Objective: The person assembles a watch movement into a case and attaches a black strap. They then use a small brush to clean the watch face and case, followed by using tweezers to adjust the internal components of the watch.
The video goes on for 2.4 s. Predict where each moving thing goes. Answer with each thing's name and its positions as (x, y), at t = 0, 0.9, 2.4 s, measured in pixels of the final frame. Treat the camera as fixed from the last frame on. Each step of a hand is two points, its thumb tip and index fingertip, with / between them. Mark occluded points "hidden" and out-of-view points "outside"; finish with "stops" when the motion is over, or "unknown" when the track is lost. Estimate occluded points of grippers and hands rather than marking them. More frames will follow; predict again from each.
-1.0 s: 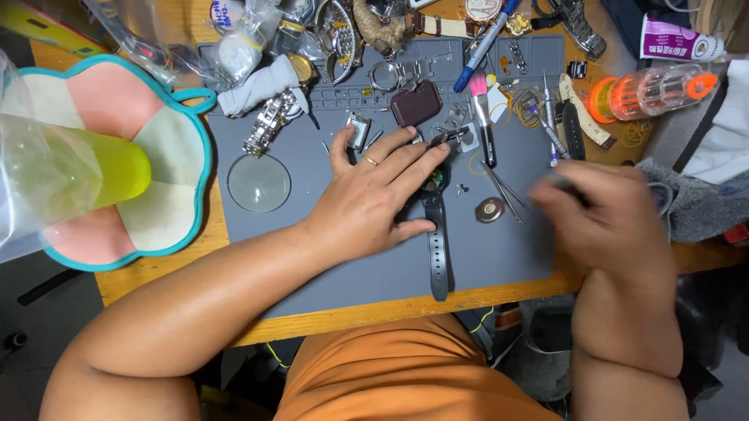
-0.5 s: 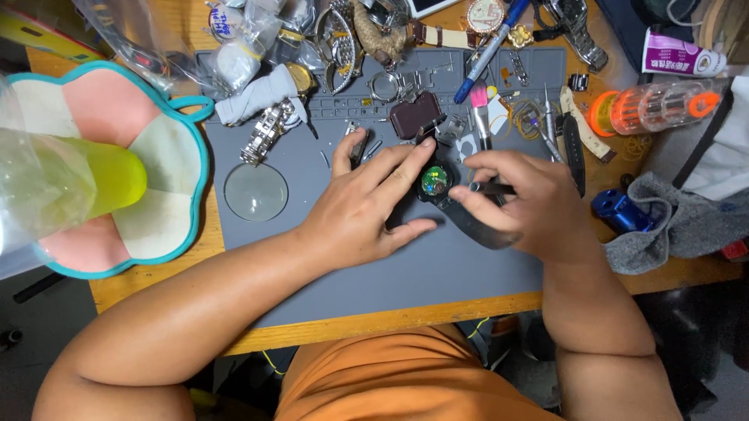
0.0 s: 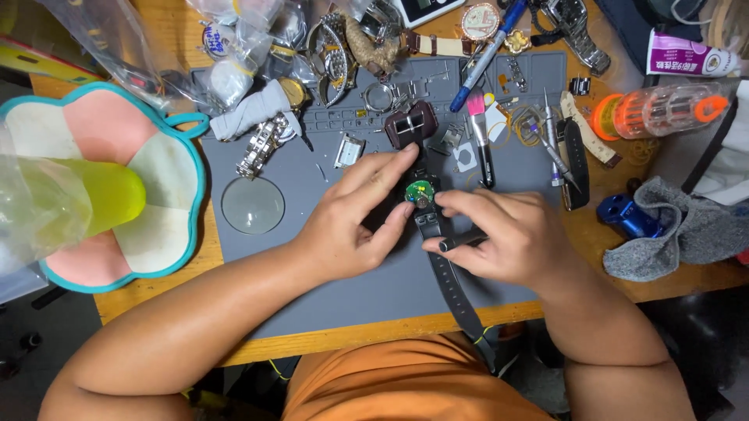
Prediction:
black wristwatch with open case: (421, 194) (424, 222) (411, 218)
black precision screwdriver: (463, 240) (544, 219) (485, 220)
left hand: (407, 206)/(411, 151) (428, 257)/(437, 182) (421, 256)/(406, 161)
right hand: (427, 242)/(444, 201) (536, 227)/(516, 198) (465, 225)/(461, 209)

